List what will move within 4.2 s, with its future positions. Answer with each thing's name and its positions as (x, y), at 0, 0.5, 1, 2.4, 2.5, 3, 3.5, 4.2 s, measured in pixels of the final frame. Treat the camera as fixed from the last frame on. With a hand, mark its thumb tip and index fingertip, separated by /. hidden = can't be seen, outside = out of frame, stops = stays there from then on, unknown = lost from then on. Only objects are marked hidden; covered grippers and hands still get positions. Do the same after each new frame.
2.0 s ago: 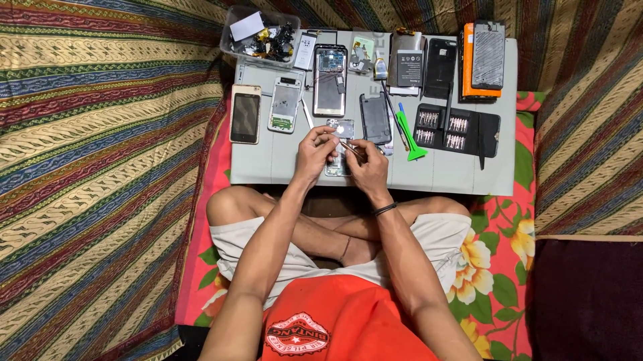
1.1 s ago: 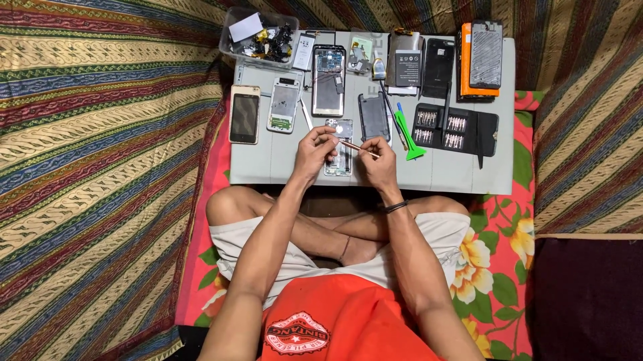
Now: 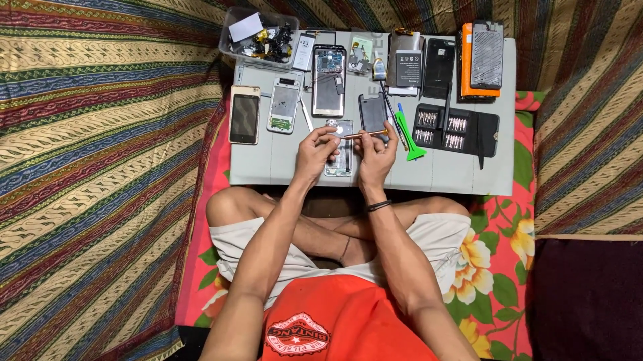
copper precision screwdriver: (364, 134) (365, 133) (377, 123) (357, 112) stops
left hand: (339, 140)/(335, 130) (341, 143)/(335, 128) (341, 155)/(341, 145) (353, 154)/(348, 133) stops
right hand: (366, 133)/(387, 122) (367, 132)/(391, 127) (377, 121)/(400, 112) (359, 112)/(366, 96) (358, 112)/(364, 98) (355, 114)/(359, 100) (353, 114)/(363, 97) (351, 117)/(357, 100)

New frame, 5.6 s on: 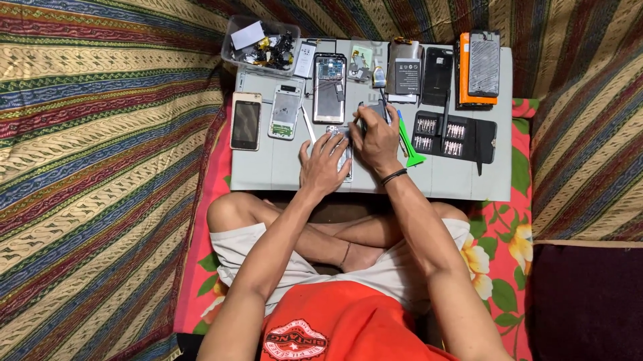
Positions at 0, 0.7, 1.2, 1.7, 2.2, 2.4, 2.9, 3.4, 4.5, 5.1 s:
right hand: (351, 121)/(358, 108) (350, 119)/(353, 101) (350, 118)/(361, 105) (350, 123)/(357, 111) (355, 123)/(362, 110) (356, 122)/(365, 109) (356, 125)/(361, 111) (355, 123)/(362, 111) (399, 127)/(399, 119) (361, 140)/(386, 127)

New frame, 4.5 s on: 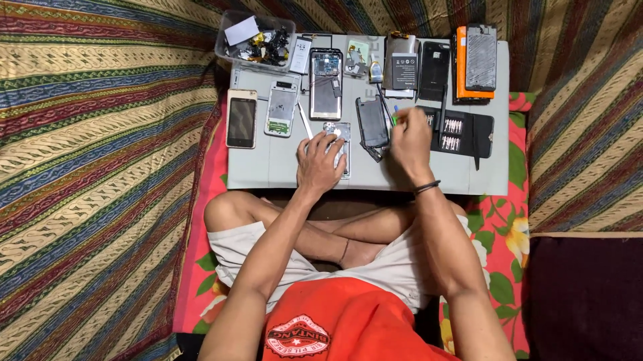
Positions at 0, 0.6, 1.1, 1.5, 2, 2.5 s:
copper precision screwdriver: hidden hidden (373, 121) (365, 153) stops
dark gray phone screen panel: (373, 122) (366, 115) (358, 101) stops
left hand: (344, 153)/(343, 140) (344, 153)/(342, 140) (342, 153)/(341, 143) (289, 124)/(292, 119) (263, 108)/(265, 110) (266, 101)/(266, 108)
right hand: (395, 121)/(396, 113) (357, 135)/(383, 121) (362, 124)/(377, 105) (355, 151)/(355, 139) (354, 153)/(354, 141) (352, 155)/(354, 144)

